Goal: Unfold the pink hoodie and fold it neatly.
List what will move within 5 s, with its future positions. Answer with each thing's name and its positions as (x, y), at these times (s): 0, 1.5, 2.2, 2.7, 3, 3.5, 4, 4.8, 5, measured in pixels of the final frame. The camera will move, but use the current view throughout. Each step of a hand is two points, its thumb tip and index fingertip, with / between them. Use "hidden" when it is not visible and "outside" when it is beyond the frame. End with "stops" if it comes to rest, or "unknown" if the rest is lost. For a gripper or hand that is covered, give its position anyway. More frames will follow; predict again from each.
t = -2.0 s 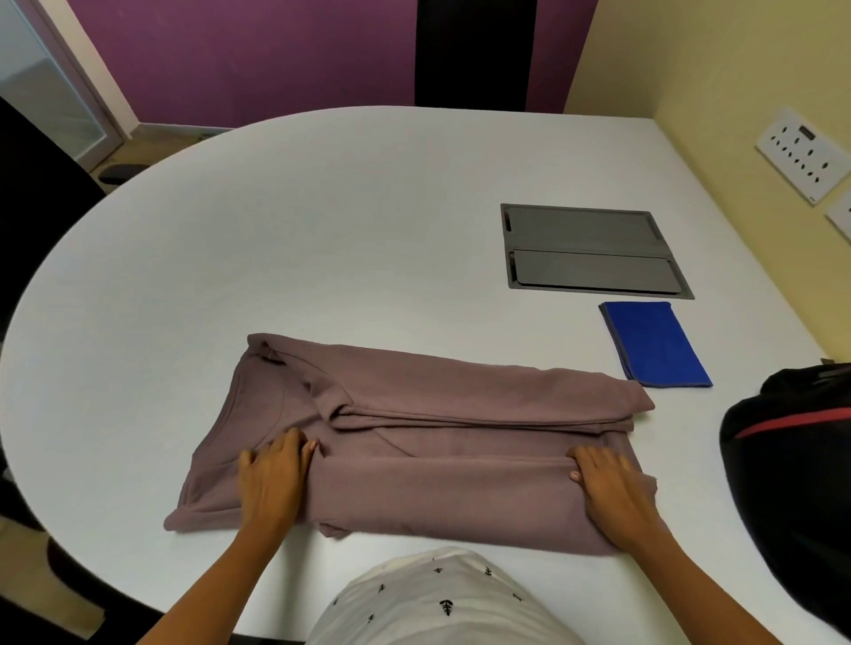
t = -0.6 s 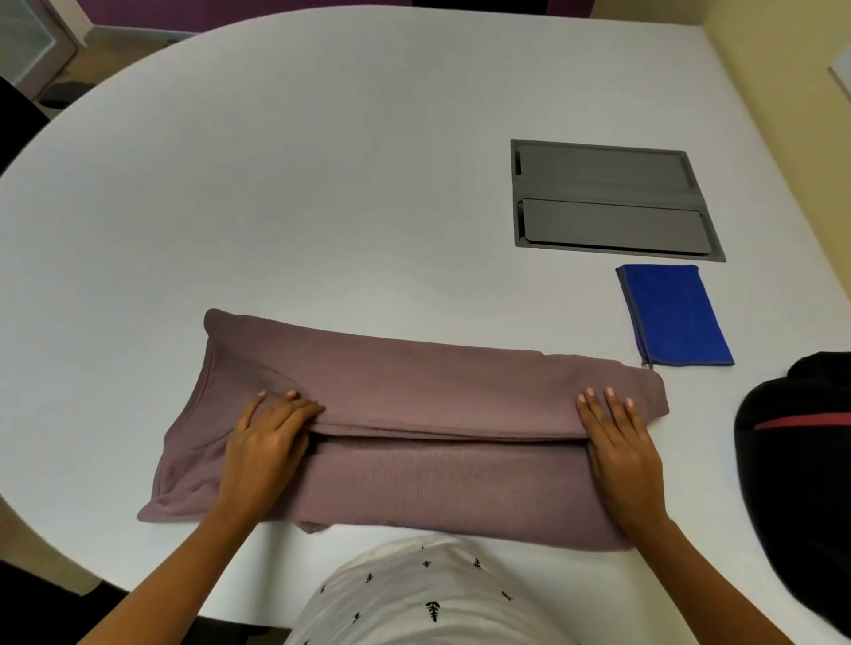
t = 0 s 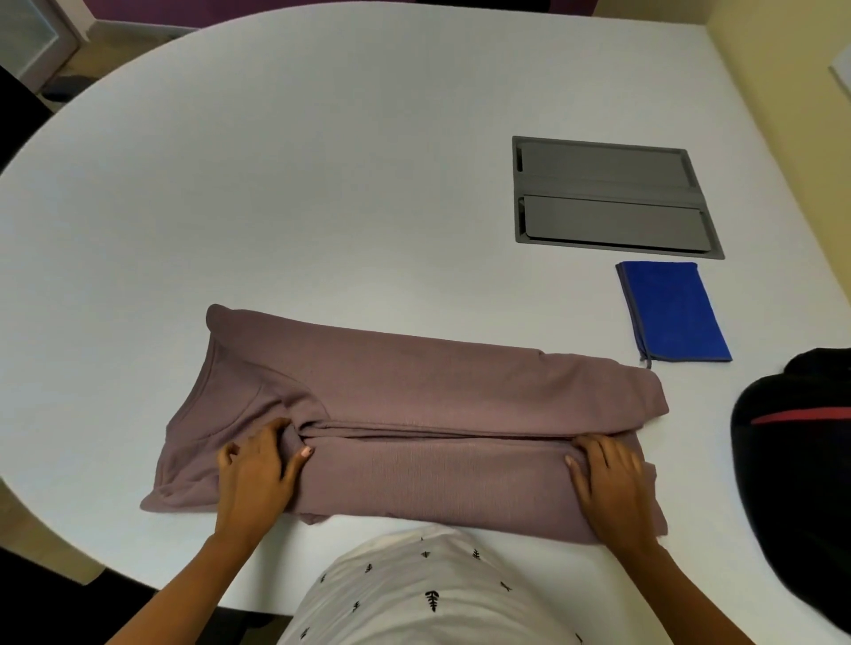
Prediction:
pink hoodie (sweatshirt): (412, 430) (413, 400) (407, 400) (409, 391) stops
left hand: (308, 448)/(286, 439) (310, 334)/(278, 317) (318, 412)/(300, 399) (312, 388)/(296, 378) (334, 385)/(313, 348) (382, 398)/(364, 362) (398, 346)/(387, 313) (370, 329)/(341, 294) (370, 327)/(339, 303)
right hand: (575, 452)/(585, 448) (596, 385)/(597, 363) (556, 440)/(563, 428) (575, 420)/(575, 399) (541, 415)/(543, 388) (540, 404)/(569, 372) (501, 357)/(517, 321) (530, 375)/(550, 344) (560, 371)/(590, 349)

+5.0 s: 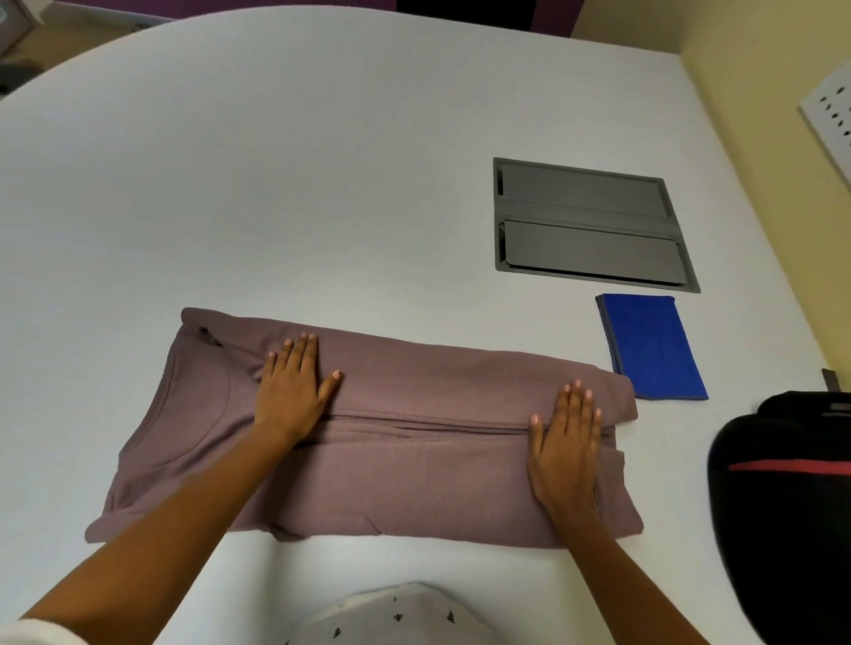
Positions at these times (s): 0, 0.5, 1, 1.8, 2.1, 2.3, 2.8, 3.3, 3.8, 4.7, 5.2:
pink hoodie (sweatshirt): (375, 434) (378, 441) (380, 452) (381, 463) (383, 460) (386, 450) (386, 443) (374, 442) (372, 444) (364, 449) (367, 449)
left hand: (339, 366)/(306, 335) (278, 480)/(264, 435) (152, 529)/(143, 551) (154, 519)/(126, 505) (159, 448)/(141, 426) (143, 391)/(137, 388) (175, 336)/(174, 350) (227, 354)/(210, 322) (270, 381)/(244, 347) (320, 448)/(314, 415) (315, 489)/(297, 453)
right hand: (540, 415)/(570, 390) (494, 490)/(514, 449) (446, 528)/(445, 479) (459, 522)/(468, 475) (382, 488)/(389, 436) (331, 456)/(335, 407) (276, 431)/(281, 412) (274, 413)/(276, 397) (443, 369)/(464, 336) (528, 459)/(555, 428) (559, 455)/(579, 419)

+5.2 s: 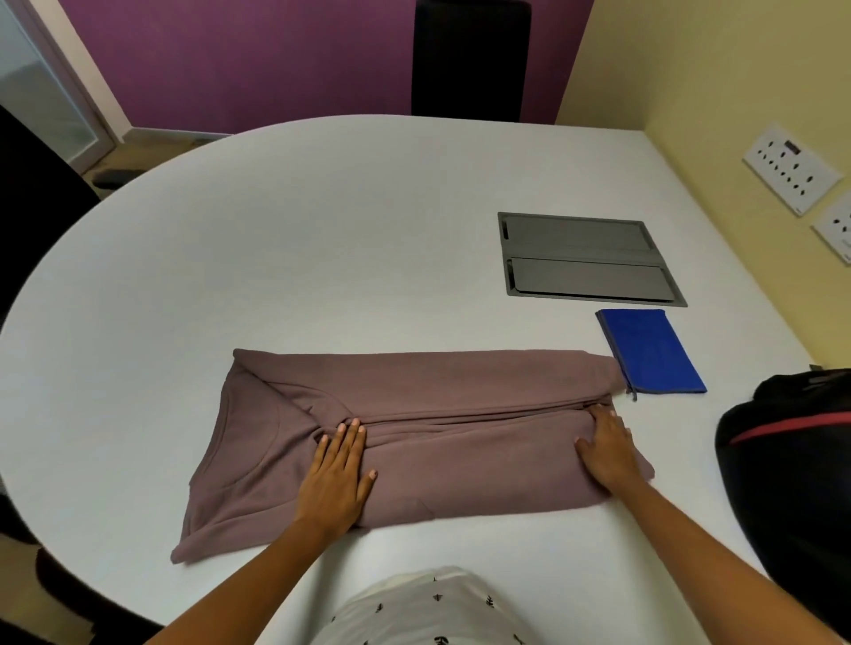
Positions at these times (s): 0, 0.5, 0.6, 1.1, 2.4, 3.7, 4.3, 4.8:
left hand: (369, 462)/(351, 440) (370, 463)/(349, 446) (371, 463)/(349, 446) (370, 462)/(350, 445) (363, 430)/(361, 402) (376, 417)/(372, 404) (428, 441)/(411, 413) (496, 408)/(485, 383)
right hand: (578, 439)/(592, 408) (577, 434)/(587, 417) (578, 438)/(585, 420) (586, 434)/(570, 401) (579, 428)/(567, 395) (549, 439)/(562, 405) (544, 440)/(567, 419) (615, 493)/(662, 485)

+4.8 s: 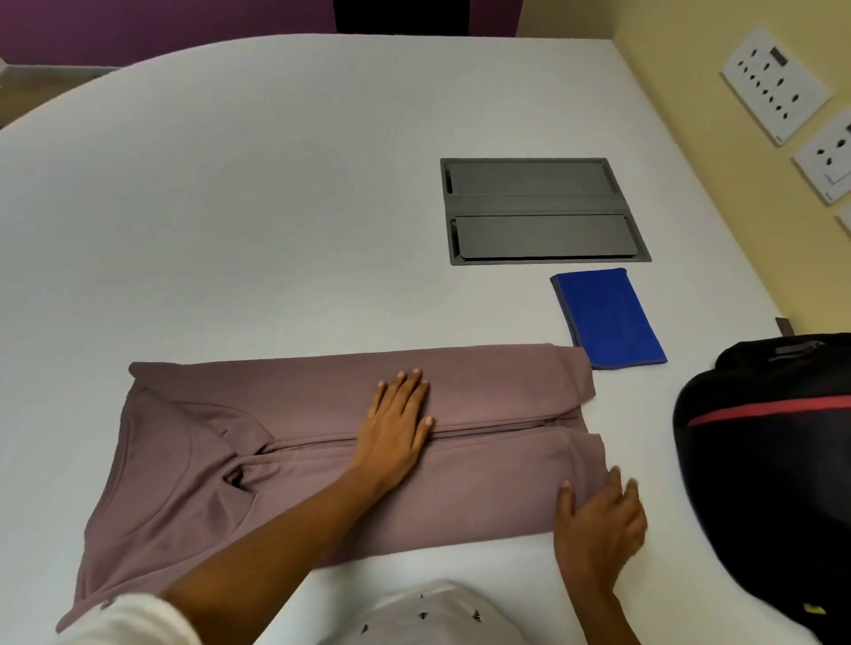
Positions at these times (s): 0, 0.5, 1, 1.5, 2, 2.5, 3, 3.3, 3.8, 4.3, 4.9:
pink hoodie (sweatshirt): (346, 459) (349, 446) (362, 444) (359, 440) (301, 472) (290, 472) (270, 467) (272, 470) (288, 462) (290, 456) (285, 442)
left hand: (431, 415)/(422, 382) (479, 376)/(465, 335) (493, 329)/(488, 311) (478, 323)/(485, 306) (356, 329)/(376, 351) (343, 365)/(342, 339) (405, 396)/(407, 360) (409, 372)/(404, 340) (428, 324)/(405, 337) (413, 327)/(411, 330) (443, 362)/(435, 331)
right hand: (565, 491)/(615, 479) (559, 454)/(597, 427) (553, 441)/(595, 440) (545, 433)/(563, 425) (444, 512)/(433, 479) (419, 537)/(405, 494) (434, 443)/(422, 411) (412, 453)/(416, 408) (412, 454)/(418, 408) (411, 455)/(419, 408) (409, 451)/(417, 417)

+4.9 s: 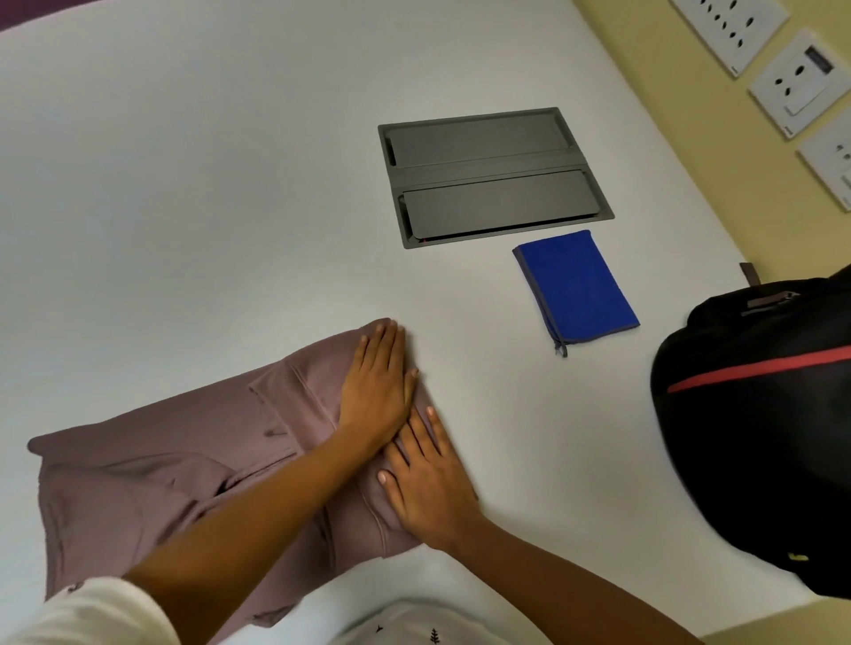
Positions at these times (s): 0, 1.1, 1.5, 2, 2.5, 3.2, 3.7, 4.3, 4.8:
pink hoodie (sweatshirt): (239, 485) (253, 520) (276, 535) (354, 465) (348, 443) (342, 456) (349, 456) (349, 480) (349, 500)
left hand: (407, 364)/(394, 329) (292, 392)/(258, 366) (270, 405)/(235, 378) (267, 409)/(230, 392) (245, 364)/(228, 368) (301, 374)/(281, 335) (327, 402)/(330, 362) (225, 535)/(251, 488) (252, 568)/(269, 514)
right hand: (382, 468)/(388, 426) (357, 488)/(361, 446) (366, 462)/(350, 410) (392, 347)/(358, 312) (411, 319)/(418, 332) (387, 349)/(413, 315) (388, 403)/(380, 360) (501, 479)/(461, 436) (459, 524)/(450, 501)

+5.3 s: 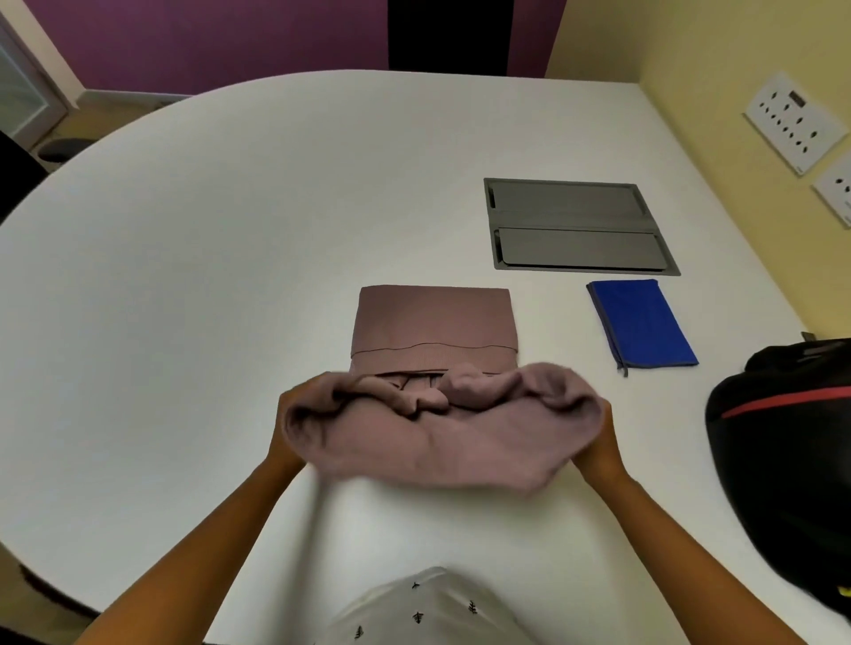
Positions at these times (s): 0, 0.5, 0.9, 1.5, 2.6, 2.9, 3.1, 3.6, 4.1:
pink hoodie (sweatshirt): (439, 392) (438, 330) (441, 327) (448, 331) (439, 334) (439, 341) (445, 359) (452, 382) (453, 382)
left hand: (360, 393)/(367, 385) (351, 320)/(345, 344) (354, 314)/(345, 313) (357, 313)/(355, 321) (407, 316)/(378, 285) (402, 325)/(374, 300) (397, 350)/(376, 326) (340, 399)/(352, 402) (362, 396)/(353, 420)
right hand: (545, 405)/(541, 397) (526, 318)/(527, 332) (529, 324)/(533, 330) (531, 337)/(545, 330) (461, 325)/(489, 297) (462, 334)/(488, 305) (470, 352)/(492, 322) (448, 407)/(447, 376) (457, 409)/(460, 378)

